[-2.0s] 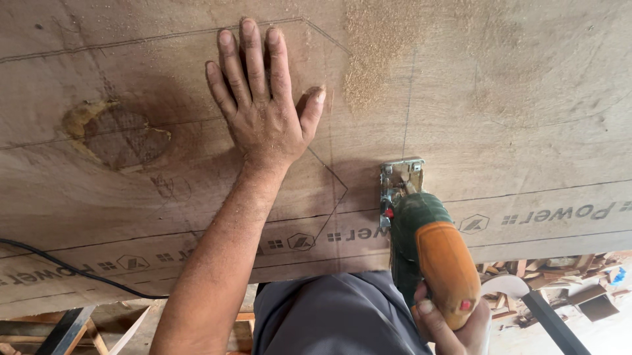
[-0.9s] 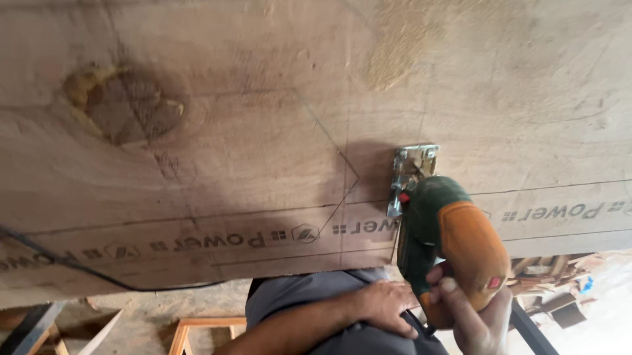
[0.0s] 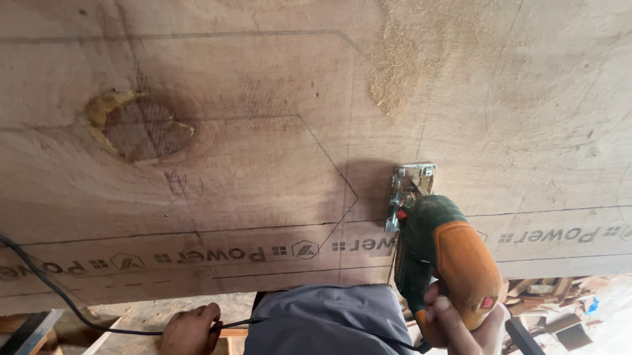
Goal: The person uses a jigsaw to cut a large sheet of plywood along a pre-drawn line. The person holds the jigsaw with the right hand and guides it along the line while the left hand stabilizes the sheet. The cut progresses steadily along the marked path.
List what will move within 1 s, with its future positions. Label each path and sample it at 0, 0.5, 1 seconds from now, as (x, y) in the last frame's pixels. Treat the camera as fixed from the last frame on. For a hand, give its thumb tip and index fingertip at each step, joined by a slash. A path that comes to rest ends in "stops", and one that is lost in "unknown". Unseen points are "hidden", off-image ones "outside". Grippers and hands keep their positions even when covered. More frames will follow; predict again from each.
black power cord: (222, 326) (215, 277) (238, 233)
left hand: (217, 329)/(212, 319) (215, 291)/(201, 277) (228, 230)/(221, 218)
right hand: (441, 301)/(445, 273) (432, 299)/(435, 280) (430, 298)/(435, 278)

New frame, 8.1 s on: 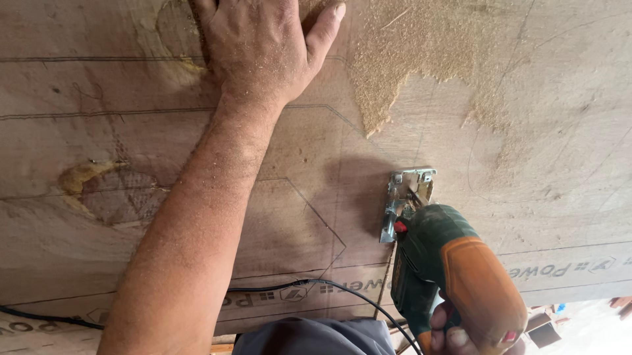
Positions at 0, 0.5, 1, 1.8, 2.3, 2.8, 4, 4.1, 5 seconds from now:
green and orange jigsaw: (446, 261) (448, 259) (451, 262) (453, 255) (455, 254) (455, 252) (459, 251) (460, 250) (455, 242)
right hand: (450, 330)/(465, 292) (452, 324)/(467, 285) (457, 333)/(448, 306) (459, 318)/(472, 286) (459, 316)/(471, 282) (462, 313)/(472, 281) (467, 309)/(480, 280) (468, 307)/(479, 278) (462, 299)/(469, 267)

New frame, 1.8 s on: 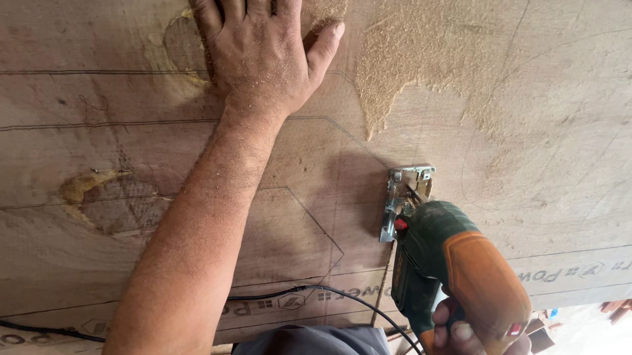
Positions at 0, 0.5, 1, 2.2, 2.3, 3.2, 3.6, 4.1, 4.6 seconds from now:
green and orange jigsaw: (447, 258) (449, 257) (449, 255) (453, 254) (454, 253) (449, 245) (453, 246) (456, 247) (458, 245)
right hand: (454, 319)/(465, 288) (454, 318)/(464, 284) (456, 315)/(465, 284) (462, 311)/(473, 282) (463, 308)/(472, 280) (457, 301)/(462, 270) (459, 306)/(469, 275) (467, 311)/(473, 280) (472, 293)/(458, 286)

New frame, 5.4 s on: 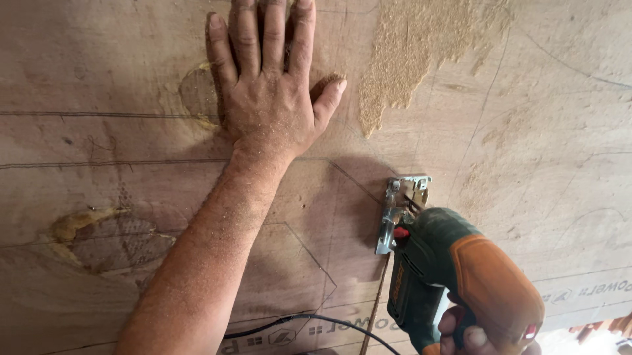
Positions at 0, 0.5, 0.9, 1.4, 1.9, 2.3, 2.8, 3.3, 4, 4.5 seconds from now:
green and orange jigsaw: (451, 263) (458, 259) (459, 258) (460, 255) (460, 253) (460, 250) (461, 248) (464, 246) (464, 248) (462, 258)
right hand: (467, 328)/(469, 298) (477, 321)/(479, 294) (474, 316)/(475, 286) (483, 316)/(471, 284) (482, 313)/(479, 280) (482, 311)/(478, 279) (483, 309)/(480, 276) (484, 309)/(479, 273) (488, 315)/(476, 274) (483, 324)/(474, 284)

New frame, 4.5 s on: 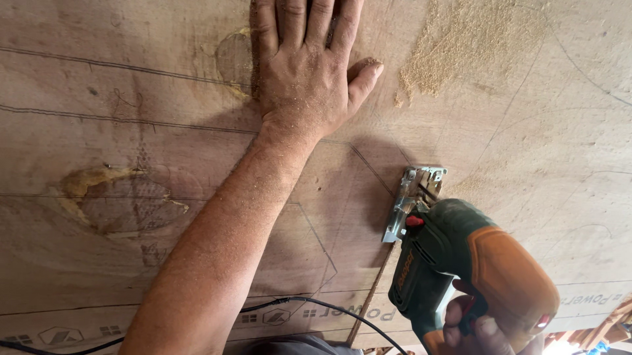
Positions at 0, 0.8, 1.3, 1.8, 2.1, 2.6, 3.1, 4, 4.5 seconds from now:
green and orange jigsaw: (462, 255) (470, 253) (471, 251) (475, 249) (480, 246) (483, 241) (486, 238) (474, 247) (476, 251)
right hand: (479, 318)/(470, 281) (489, 319)/(481, 282) (490, 320)/(482, 282) (494, 320)/(488, 276) (500, 318)/(498, 274) (495, 311)/(494, 271) (501, 315)/(499, 267) (490, 321)/(482, 275) (487, 326)/(481, 282)

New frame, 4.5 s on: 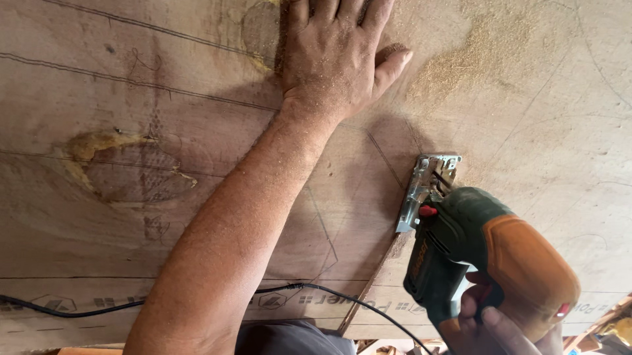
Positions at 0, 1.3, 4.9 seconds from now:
green and orange jigsaw: (478, 246) (485, 240) (493, 230)
left hand: (405, 51)/outside (407, 49)/outside (406, 57)/(373, 1)
right hand: (487, 316)/(480, 276) (496, 319)/(498, 275) (518, 307)/(513, 277)

